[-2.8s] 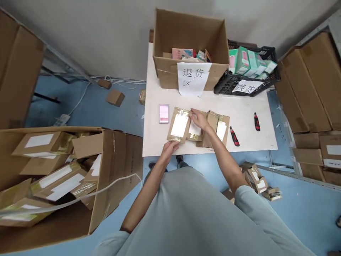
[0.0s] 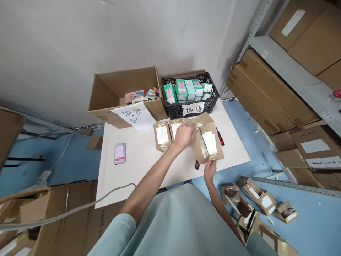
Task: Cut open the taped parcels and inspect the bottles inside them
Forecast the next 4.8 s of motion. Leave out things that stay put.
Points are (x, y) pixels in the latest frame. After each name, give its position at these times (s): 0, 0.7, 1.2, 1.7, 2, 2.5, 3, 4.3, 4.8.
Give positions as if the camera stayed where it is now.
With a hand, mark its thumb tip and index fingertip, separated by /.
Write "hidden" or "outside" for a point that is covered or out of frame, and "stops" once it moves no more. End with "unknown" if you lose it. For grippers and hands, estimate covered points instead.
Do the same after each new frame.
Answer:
long taped cardboard parcel with white labels: (206, 140) (148, 170) (150, 178) (144, 177) (144, 169) (144, 169) (141, 178) (150, 175) (164, 166)
left hand: (196, 130)/(198, 130) (125, 177)/(130, 175) (133, 200)/(128, 183) (128, 193)/(132, 187) (131, 182)/(132, 179) (129, 184)/(135, 183) (125, 197)/(132, 190) (132, 191)/(137, 181) (167, 184)/(167, 169)
right hand: (211, 157)/(208, 157) (167, 169)/(172, 175) (169, 182)/(174, 175) unknown

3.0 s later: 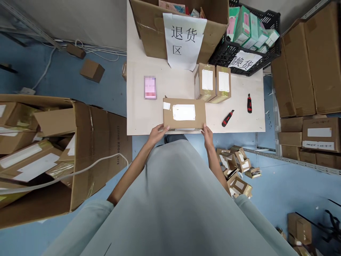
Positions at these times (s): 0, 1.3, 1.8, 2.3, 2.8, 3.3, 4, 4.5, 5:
small taped cardboard parcel with white label: (206, 82) (206, 82) (206, 82) (206, 82) (206, 82) (206, 82) (206, 82) (205, 81) (220, 83)
small taped cardboard parcel with white label: (223, 83) (223, 83) (223, 83) (223, 83) (223, 83) (223, 83) (223, 83) (222, 82) (237, 83)
long taped cardboard parcel with white labels: (184, 114) (197, 113) (214, 108) (214, 110) (188, 110) (191, 111) (191, 112) (194, 111) (194, 111)
left hand: (171, 126)/(168, 125) (183, 122)/(183, 115) (224, 122)/(220, 111) (201, 114)/(195, 107) (159, 117)/(161, 120) (169, 112)/(169, 114) (173, 111)/(168, 107) (198, 91)/(191, 85) (215, 94)/(212, 91)
right hand: (205, 124)/(199, 125) (214, 119)/(210, 120) (230, 118)/(220, 124) (224, 116)/(222, 126) (191, 118)/(187, 116) (207, 110)/(208, 113) (210, 112)/(207, 117) (220, 95)/(222, 94) (235, 95)/(232, 95)

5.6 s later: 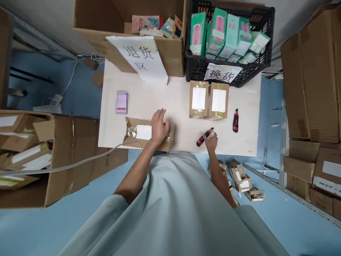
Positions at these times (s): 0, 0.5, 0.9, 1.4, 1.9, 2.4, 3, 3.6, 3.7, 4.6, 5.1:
long taped cardboard parcel with white labels: (149, 134) (151, 135) (151, 134) (151, 135) (150, 135) (149, 136) (146, 137) (151, 136) (152, 136) (154, 134) (156, 133)
red and black utility knife: (205, 137) (189, 139) (165, 138) (126, 137) (121, 138) (119, 137) (126, 144) (134, 143) (134, 142) (141, 138) (175, 137)
left hand: (169, 118)/(167, 110) (131, 131)/(129, 124) (134, 130)/(137, 126) (138, 132)/(141, 125) (138, 133)/(143, 125) (137, 132)/(142, 124) (134, 133)/(137, 124) (143, 135)/(144, 132) (141, 134)/(144, 132) (133, 132)/(133, 135) (136, 129)/(135, 129)
right hand: (203, 134)/(214, 132) (191, 137)/(198, 133) unknown

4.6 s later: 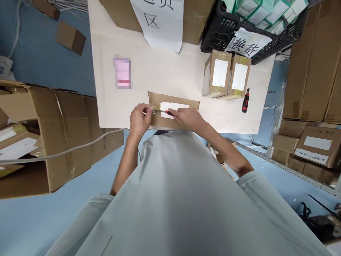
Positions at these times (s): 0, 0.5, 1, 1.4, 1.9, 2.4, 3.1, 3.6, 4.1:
red and black utility knife: (169, 113) (204, 113) (201, 121) (199, 119) (197, 117) (195, 124) (197, 117) (196, 116) (193, 124)
left hand: (153, 107)/(152, 111) (154, 104)/(151, 104) (194, 108)/(194, 107) (193, 108)/(193, 110) (193, 108)/(192, 112) (193, 108)/(193, 111) (192, 110)/(193, 112) (191, 110)/(191, 113) (190, 105)/(191, 107)
right hand: (175, 115)/(171, 112) (203, 118)/(203, 108) (203, 126)/(203, 116) (201, 124)/(201, 115) (198, 125)/(200, 115) (195, 132)/(194, 123) (199, 124)/(200, 115) (196, 125)/(197, 114) (192, 133)/(189, 127)

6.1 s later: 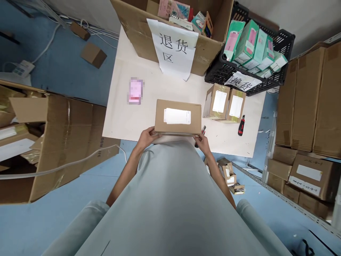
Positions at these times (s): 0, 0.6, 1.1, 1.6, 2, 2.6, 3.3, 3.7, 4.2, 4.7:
long taped cardboard parcel with white labels: (178, 118) (180, 116) (181, 116) (180, 115) (177, 114) (179, 114) (180, 115) (185, 119) (187, 122) (180, 123)
red and black utility knife: (201, 135) (201, 135) (201, 136) (183, 121) (157, 117) (157, 115) (210, 122) (217, 133) (227, 137) (209, 131)
left hand: (165, 135)/(161, 128) (162, 114)/(159, 114) (164, 114)/(160, 105) (163, 116)/(165, 107) (162, 117)/(165, 107) (163, 117)/(165, 107) (163, 114)/(163, 106) (188, 120)/(186, 108) (203, 128)/(203, 114) (199, 127)/(198, 114)
right hand: (193, 133)/(193, 134) (203, 123)/(201, 126) (199, 134)/(203, 136) (190, 123)/(192, 119) (172, 119)/(174, 113) (170, 115)/(173, 111) (212, 123)/(212, 120) (213, 135)/(211, 131) (222, 139)/(219, 134) (206, 138)/(206, 128)

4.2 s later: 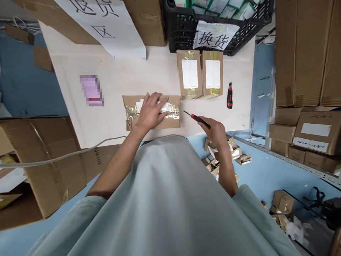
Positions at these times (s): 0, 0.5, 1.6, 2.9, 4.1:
long taped cardboard parcel with white labels: (152, 112) (146, 115) stops
red and black utility knife: (199, 119) (176, 118) (173, 125) (175, 115) (175, 117)
left hand: (175, 115)/(171, 97) (170, 115)/(165, 98) (172, 117)/(166, 99) (165, 109)/(162, 95) (169, 115)/(164, 95)
right hand: (200, 121)/(197, 116) (180, 126)/(180, 113) (175, 137)/(176, 119) (181, 129)/(178, 111) (180, 131)/(178, 115)

